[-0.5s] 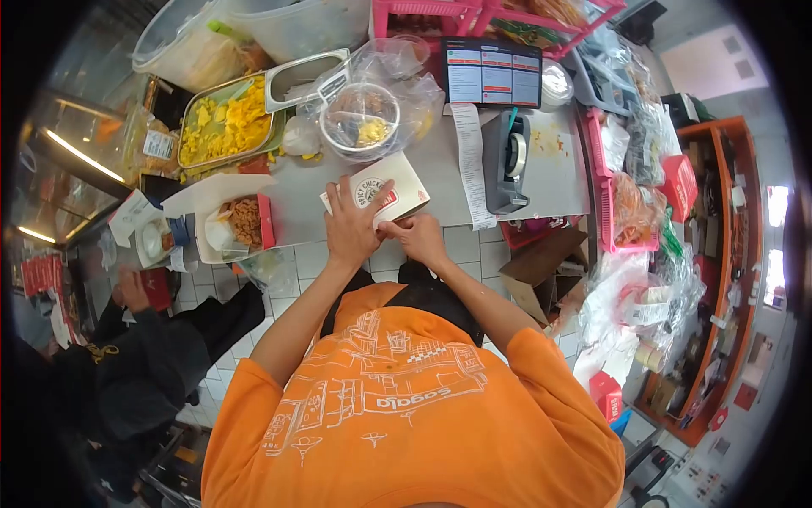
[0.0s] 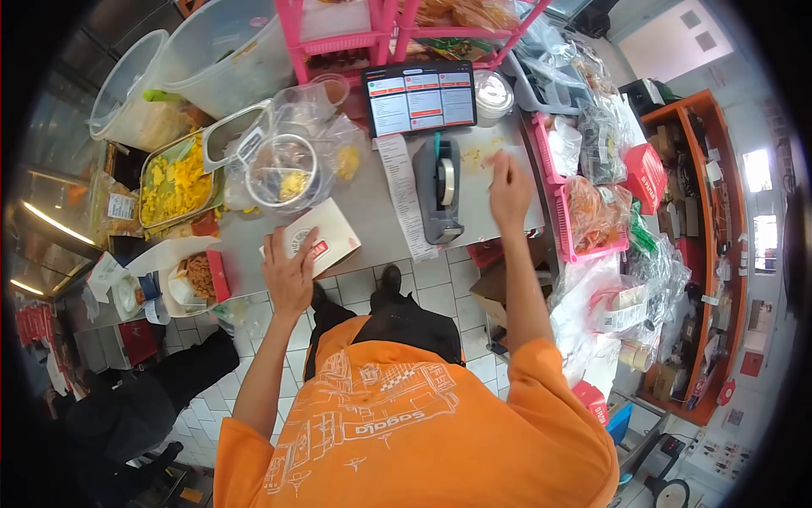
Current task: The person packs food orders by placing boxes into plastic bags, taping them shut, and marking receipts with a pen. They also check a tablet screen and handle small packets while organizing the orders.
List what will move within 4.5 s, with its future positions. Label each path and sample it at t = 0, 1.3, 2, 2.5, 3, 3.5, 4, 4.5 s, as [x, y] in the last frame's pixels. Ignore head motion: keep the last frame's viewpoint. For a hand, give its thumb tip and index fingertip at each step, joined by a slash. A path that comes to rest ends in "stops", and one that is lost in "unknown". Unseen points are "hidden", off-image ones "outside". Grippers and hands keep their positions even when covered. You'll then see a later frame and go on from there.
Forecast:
white and red chicken takeaway box: [317, 237] [318, 238] [323, 237] [319, 237] [324, 237] [315, 243] [343, 230] [334, 236]
left hand: [312, 256]/[312, 231] [316, 256]/[311, 227] [317, 254]/[312, 227] [317, 254]/[311, 226] [320, 253]/[315, 226] [202, 333]/[203, 327] [167, 291]/[169, 287] [147, 290]/[132, 281]
right hand: [490, 161]/[485, 158] [467, 114]/[462, 93] [472, 103]/[468, 87] [466, 116]/[457, 100] [358, 250]/[351, 238] [347, 253]/[338, 235] [290, 289]/[277, 263] [201, 264]/[196, 239]

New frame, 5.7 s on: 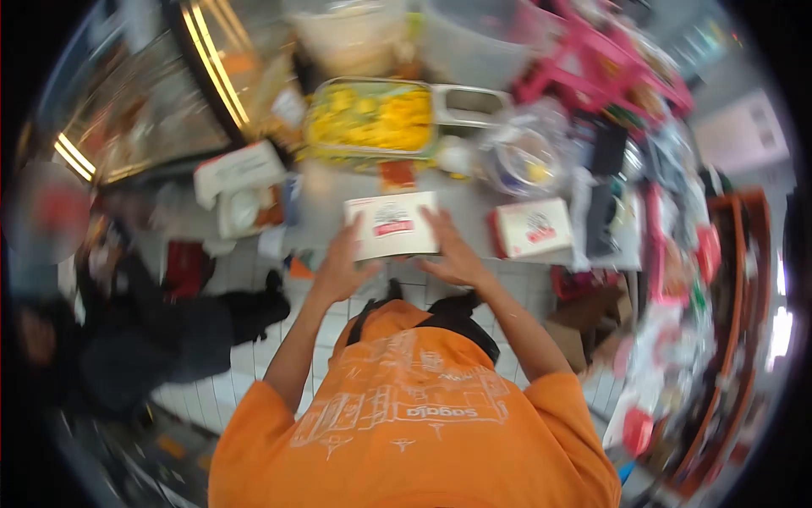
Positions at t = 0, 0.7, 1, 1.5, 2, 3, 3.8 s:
white and red chicken takeaway box: [392, 225] [394, 225] [394, 220] [395, 219] [416, 216] [399, 215] [563, 236]
left hand: [378, 264]/[363, 221] [392, 256]/[397, 211] [392, 244]/[403, 215] [408, 247]/[403, 207] [416, 242]/[402, 193] [407, 242]/[408, 201] [551, 268]/[576, 225]
right hand: [422, 254]/[424, 211] [407, 259]/[395, 211] [426, 247]/[402, 213] [489, 243]/[497, 225] [617, 233]/[611, 243] [405, 241]/[414, 242] [596, 386]/[587, 393]

